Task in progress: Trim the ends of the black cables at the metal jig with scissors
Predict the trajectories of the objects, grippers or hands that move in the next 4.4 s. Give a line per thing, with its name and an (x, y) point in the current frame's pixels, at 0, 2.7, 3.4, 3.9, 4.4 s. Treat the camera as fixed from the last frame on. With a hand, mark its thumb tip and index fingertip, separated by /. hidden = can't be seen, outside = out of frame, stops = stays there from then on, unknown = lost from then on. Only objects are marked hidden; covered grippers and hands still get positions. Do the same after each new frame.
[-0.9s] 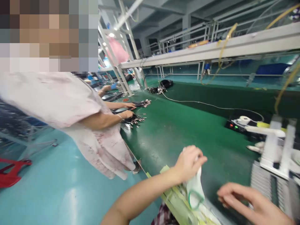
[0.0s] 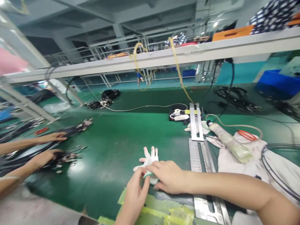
white glove with green cuff: (150, 164) (172, 168) (205, 187) (209, 162) (211, 144)
bundle of black cables: (59, 136) (59, 136) (59, 136) (113, 126) (136, 129)
left hand: (148, 174)/(148, 176) (183, 183)/(185, 183) (187, 185)/(196, 184) (131, 138)/(138, 132) (148, 142)/(148, 138)

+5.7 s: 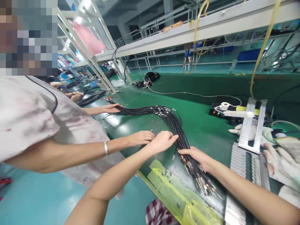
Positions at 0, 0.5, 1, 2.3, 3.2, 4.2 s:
bundle of black cables: (166, 116) (162, 119) (162, 123) (157, 125) (160, 131) (169, 125)
left hand: (178, 136)/(176, 139) (160, 122)/(160, 115) (169, 115)/(169, 111) (154, 120)/(157, 119) (158, 144)/(153, 132) (138, 138)/(130, 131)
right hand: (178, 152)/(179, 152) (206, 153)/(192, 144) (201, 165)/(190, 151) (160, 139)/(162, 128) (196, 148)/(196, 148) (201, 128)/(199, 127)

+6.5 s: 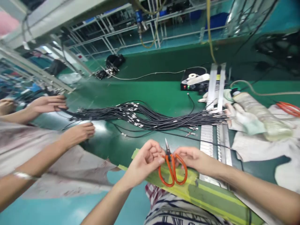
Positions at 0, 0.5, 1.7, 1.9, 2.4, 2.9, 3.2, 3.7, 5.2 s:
bundle of black cables: (143, 117) (143, 117) (147, 114) (148, 114) (146, 118) (150, 117) (156, 118) stops
orange-handled scissors: (171, 162) (206, 166) (266, 149) (291, 145) outside outside outside (298, 147) (251, 154)
single black cable: hidden hidden hidden hidden hidden hidden hidden (183, 164) (193, 157)
left hand: (165, 158)/(158, 153) (196, 157)/(190, 146) (193, 121)/(189, 117) (191, 117)/(188, 116) (195, 151)/(195, 145) (197, 144)/(200, 134) (190, 140)/(190, 141) (197, 148)/(190, 144) (219, 156)/(223, 154)
right hand: (176, 160)/(171, 160) (218, 162)/(190, 177) outside/(245, 160) outside/(276, 164) outside outside outside/(292, 155) outside/(274, 165) (228, 156)/(232, 153)

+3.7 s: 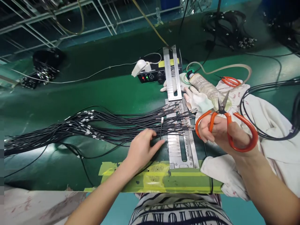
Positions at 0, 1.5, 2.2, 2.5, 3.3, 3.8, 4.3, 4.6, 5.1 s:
orange-handled scissors: (223, 119) (200, 133) (187, 137) (190, 134) (200, 157) (197, 156) (197, 146) (195, 137) (197, 139)
single black cable: (149, 162) (151, 154) (146, 151) (147, 151) (144, 160) stops
left hand: (162, 140)/(155, 139) (177, 143)/(180, 140) (167, 133)/(175, 136) (169, 138)/(173, 136) (178, 156)/(182, 153) (177, 153)/(182, 152) (177, 153)/(180, 152) (173, 151)/(177, 144) (172, 148)/(178, 144)
right hand: (232, 122)/(212, 140) (182, 142)/(186, 137) (183, 143)/(186, 137) (183, 141)/(189, 133) (198, 161)/(204, 155) (193, 156)/(203, 156) (184, 154)/(191, 151) (178, 152)/(189, 147) (184, 146)/(196, 144)

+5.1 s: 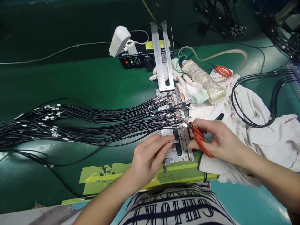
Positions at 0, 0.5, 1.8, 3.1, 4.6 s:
orange-handled scissors: (196, 133) (194, 144) (195, 148) (197, 150) (195, 152)
single black cable: (138, 161) (139, 163) (141, 165) (144, 166) (147, 182)
left hand: (169, 146)/(176, 140) (170, 145)/(174, 143) (172, 149)/(175, 147) (174, 151)/(178, 149) (181, 160)/(183, 170)
right hand: (183, 143)/(195, 139) (191, 146)/(197, 139) (194, 150)/(207, 148) (196, 151)/(207, 150) (203, 143)/(202, 147)

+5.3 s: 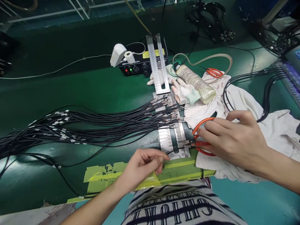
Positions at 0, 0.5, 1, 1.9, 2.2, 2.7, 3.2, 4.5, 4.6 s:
orange-handled scissors: (198, 140) (201, 128) (194, 127) (189, 115) (187, 118) (186, 128) (187, 137) (187, 144) (188, 144)
single black cable: (143, 167) (142, 168) (149, 161) (149, 161) (149, 161) (149, 161) (149, 161) hidden hidden
left hand: (164, 158)/(170, 163) (165, 158)/(171, 159) (159, 133)/(159, 136) (163, 132)/(166, 131) (160, 130)/(165, 130) (165, 133)/(167, 132) (168, 141)/(169, 140) (168, 147)/(169, 148) (169, 148)/(170, 147)
right hand: (210, 129)/(209, 136) (197, 130)/(207, 125) (179, 131)/(181, 124) (172, 125)/(177, 121) (172, 127)/(176, 124) (178, 137)/(189, 133) (186, 137)/(194, 134) (189, 143)/(199, 144) (189, 144)/(199, 144)

